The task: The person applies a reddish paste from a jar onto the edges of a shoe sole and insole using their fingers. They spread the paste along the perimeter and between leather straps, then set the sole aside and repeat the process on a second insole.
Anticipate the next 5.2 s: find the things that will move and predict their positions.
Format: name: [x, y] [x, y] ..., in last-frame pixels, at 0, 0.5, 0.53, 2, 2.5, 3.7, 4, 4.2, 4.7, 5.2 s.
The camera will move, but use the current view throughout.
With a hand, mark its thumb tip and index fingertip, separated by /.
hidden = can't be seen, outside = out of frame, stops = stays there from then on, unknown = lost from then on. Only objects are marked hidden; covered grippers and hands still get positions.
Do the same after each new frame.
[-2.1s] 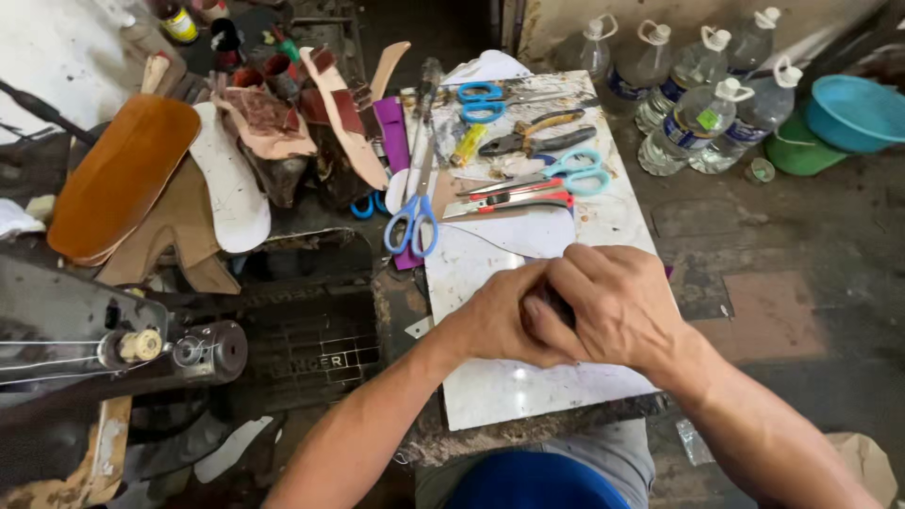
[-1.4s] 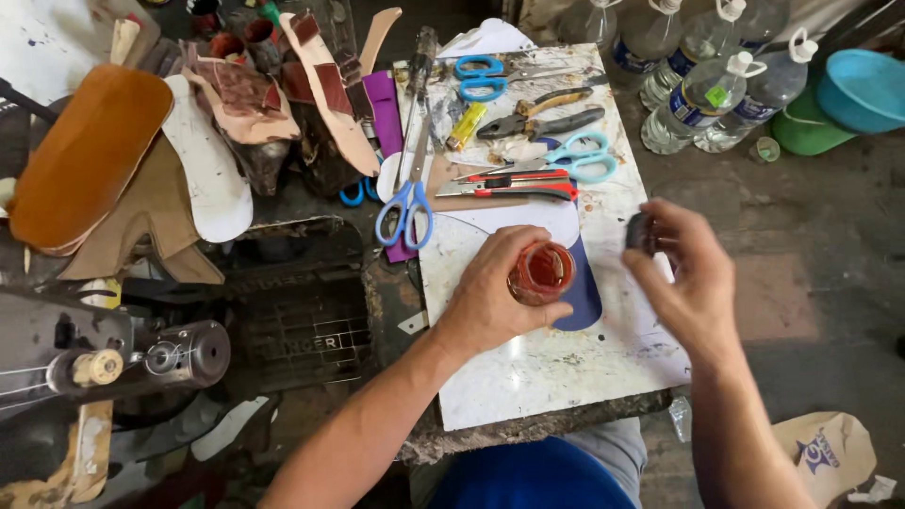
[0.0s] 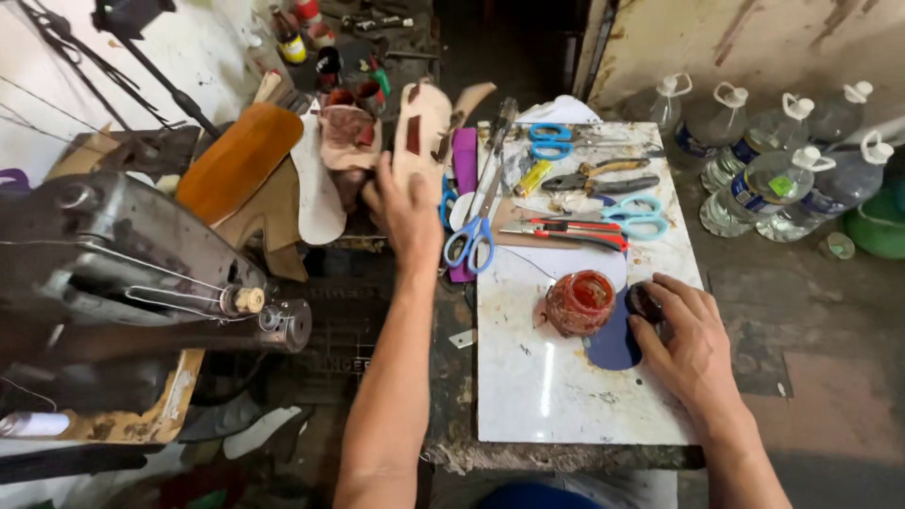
red paste jar: [578, 303] [578, 303] [578, 303] [578, 303] [578, 303] [578, 303] [639, 341] [732, 385] [691, 354] [691, 354]
tan-soled sandal with brown straps on a last: [420, 141] [445, 153] [449, 156] [479, 338] [479, 336] [508, 365] [517, 385] [578, 371] [583, 388] [575, 386]
left hand: [419, 178]/[388, 155] [387, 243]/[395, 200] [389, 247]/[400, 204] [452, 312]/[490, 279] [428, 308]/[495, 291] [454, 336]/[520, 322] [514, 342]/[574, 333] [572, 346]/[622, 353] [556, 327]/[592, 351] [550, 321]/[568, 356]
right hand: [639, 321]/[645, 286] [637, 322]/[644, 286] [637, 321]/[644, 286] [614, 317]/[596, 281] [609, 302]/[591, 296] [643, 320]/[672, 249] [623, 349]/[700, 261] [701, 387]/[807, 313] [688, 407]/[761, 312] [606, 368]/[600, 277]

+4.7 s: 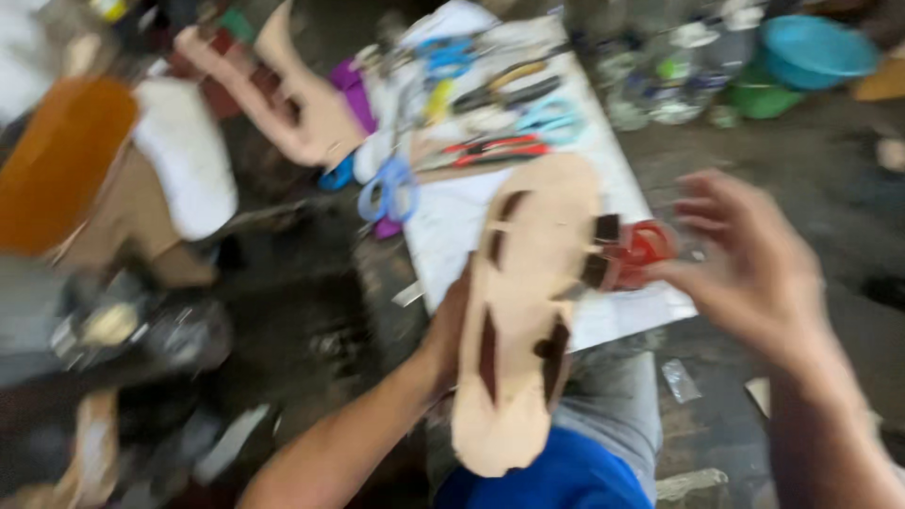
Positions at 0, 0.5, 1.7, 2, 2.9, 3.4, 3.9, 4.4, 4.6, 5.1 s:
tan-soled sandal with brown straps on a last: [526, 311] [517, 312] [524, 297] [533, 300] [527, 299] [523, 288] [527, 289] [534, 294] [532, 295] [525, 295]
left hand: [487, 258]/[527, 272] [477, 254]/[503, 284] [474, 237]/[528, 253] [482, 238]/[535, 262] [479, 243]/[528, 270] [469, 233]/[526, 243] [472, 238]/[525, 246] [477, 243]/[524, 261] [476, 246]/[520, 261] [477, 235]/[515, 269]
right hand: [625, 299]/[673, 188] [538, 286]/[512, 191] [558, 266]/[549, 174] [573, 265]/[548, 183] [563, 318]/[517, 241] [660, 296]/[623, 241] [679, 272]/[673, 246] [638, 267]/[610, 217] [581, 252]/[558, 185] [564, 289]/[545, 207]

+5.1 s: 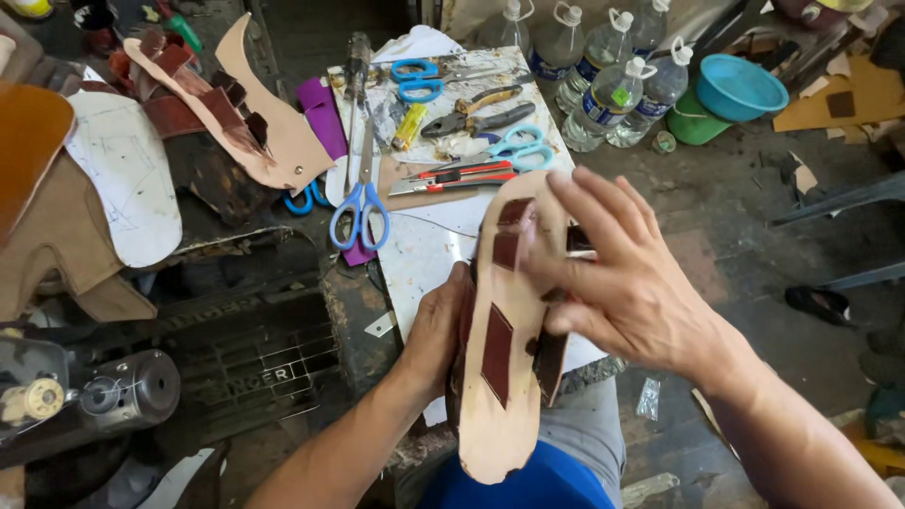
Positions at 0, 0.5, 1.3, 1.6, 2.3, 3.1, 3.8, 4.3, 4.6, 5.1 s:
left hand: [460, 265]/[497, 298] [462, 268]/[490, 308] [443, 257]/[500, 246] [444, 264]/[489, 260] [452, 260]/[506, 262] [445, 260]/[496, 271] [450, 260]/[499, 266] [458, 260]/[502, 289] [455, 261]/[501, 277] [449, 261]/[495, 269]
right hand: [556, 325]/[531, 240] [536, 325]/[537, 212] [643, 324]/[616, 278] [656, 313]/[654, 284] [574, 336]/[502, 291] [548, 362]/[510, 347] [650, 312]/[607, 272] [629, 414]/[557, 324] [582, 452]/[519, 336] [584, 401]/[513, 323]

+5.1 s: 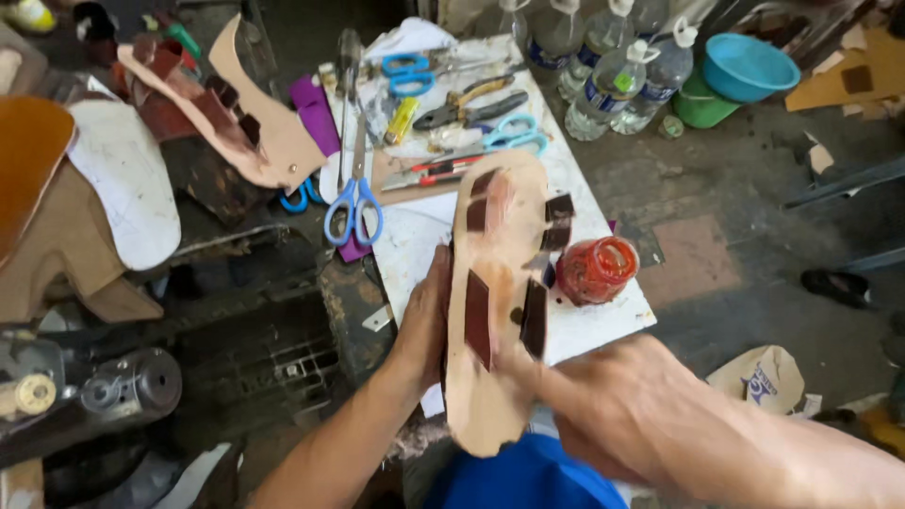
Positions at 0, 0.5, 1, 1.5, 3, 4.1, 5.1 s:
tan-soled sandal with brown straps on a last: [496, 301] [498, 301] [498, 296] [493, 292] [496, 292] [497, 296] [478, 290]
left hand: [438, 251]/[488, 258] [441, 254]/[495, 264] [437, 251]/[490, 265] [432, 252]/[485, 259] [428, 256]/[466, 244] [434, 258]/[477, 272] [416, 310]/[465, 251]
right hand: [576, 386]/[500, 309] [561, 374]/[503, 333] [564, 404]/[494, 332] [627, 380]/[582, 329] [528, 431]/[487, 366] [543, 403]/[520, 340] [660, 280]/[637, 246]

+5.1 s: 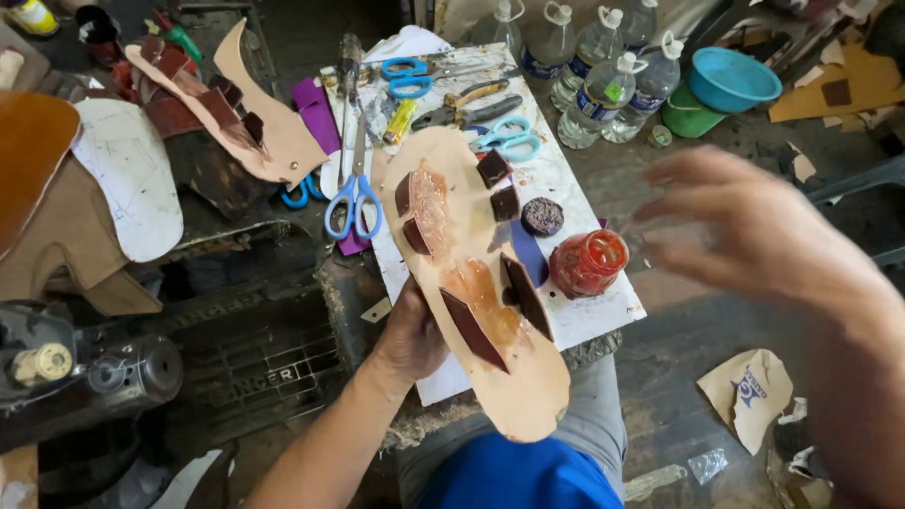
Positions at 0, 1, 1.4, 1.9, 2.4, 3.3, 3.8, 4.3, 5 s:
tan-soled sandal with brown straps on a last: [474, 280] [500, 319] stops
left hand: [414, 298]/[461, 244] [454, 299]/[499, 253] [457, 299]/[500, 255] [460, 300]/[499, 253] [456, 299]/[498, 253] [453, 296]/[495, 257] [460, 300]/[499, 259] [467, 291]/[501, 247] [476, 297]/[499, 243]
right hand: [646, 269]/[624, 237] [598, 230]/[553, 225] [595, 246]/[552, 235] [610, 218]/[569, 209] [606, 248]/[558, 239] [655, 244]/[607, 232] [607, 301]/[579, 255] [658, 292]/[660, 291] [591, 269]/[553, 257]

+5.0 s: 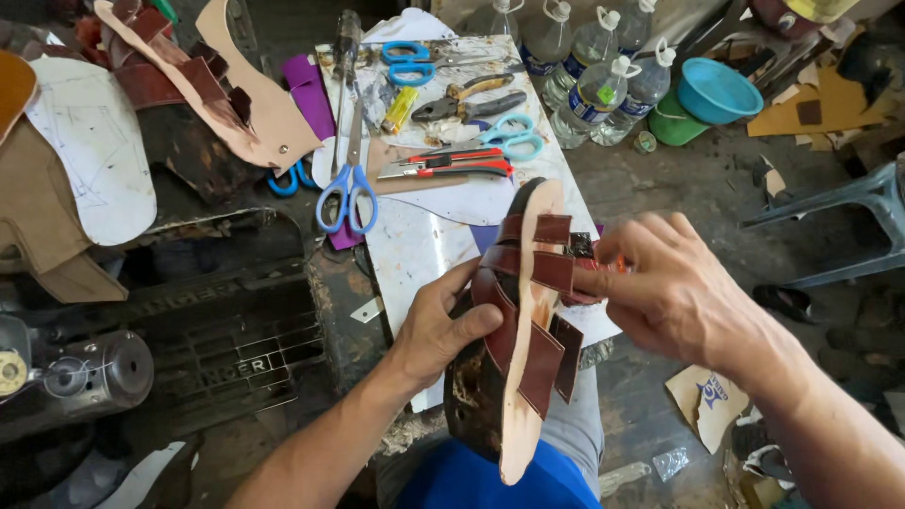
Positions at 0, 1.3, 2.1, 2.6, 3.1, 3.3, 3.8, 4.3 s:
tan-soled sandal with brown straps on a last: [515, 328] [512, 323] [512, 321] [512, 321] [517, 328] [514, 331] [505, 311] [512, 317]
left hand: [494, 311]/[510, 250] [486, 308]/[504, 253] [481, 313]/[500, 251] [478, 306]/[500, 248] [486, 315]/[505, 252] [490, 321]/[506, 254] [467, 308]/[493, 259] [480, 306]/[497, 250]
right hand: [603, 284]/[567, 270] [617, 299]/[616, 280] [610, 312]/[575, 262] [603, 307]/[585, 261] [591, 316]/[570, 271] [612, 280]/[592, 236] [633, 298]/[624, 256] [638, 304]/[619, 275]

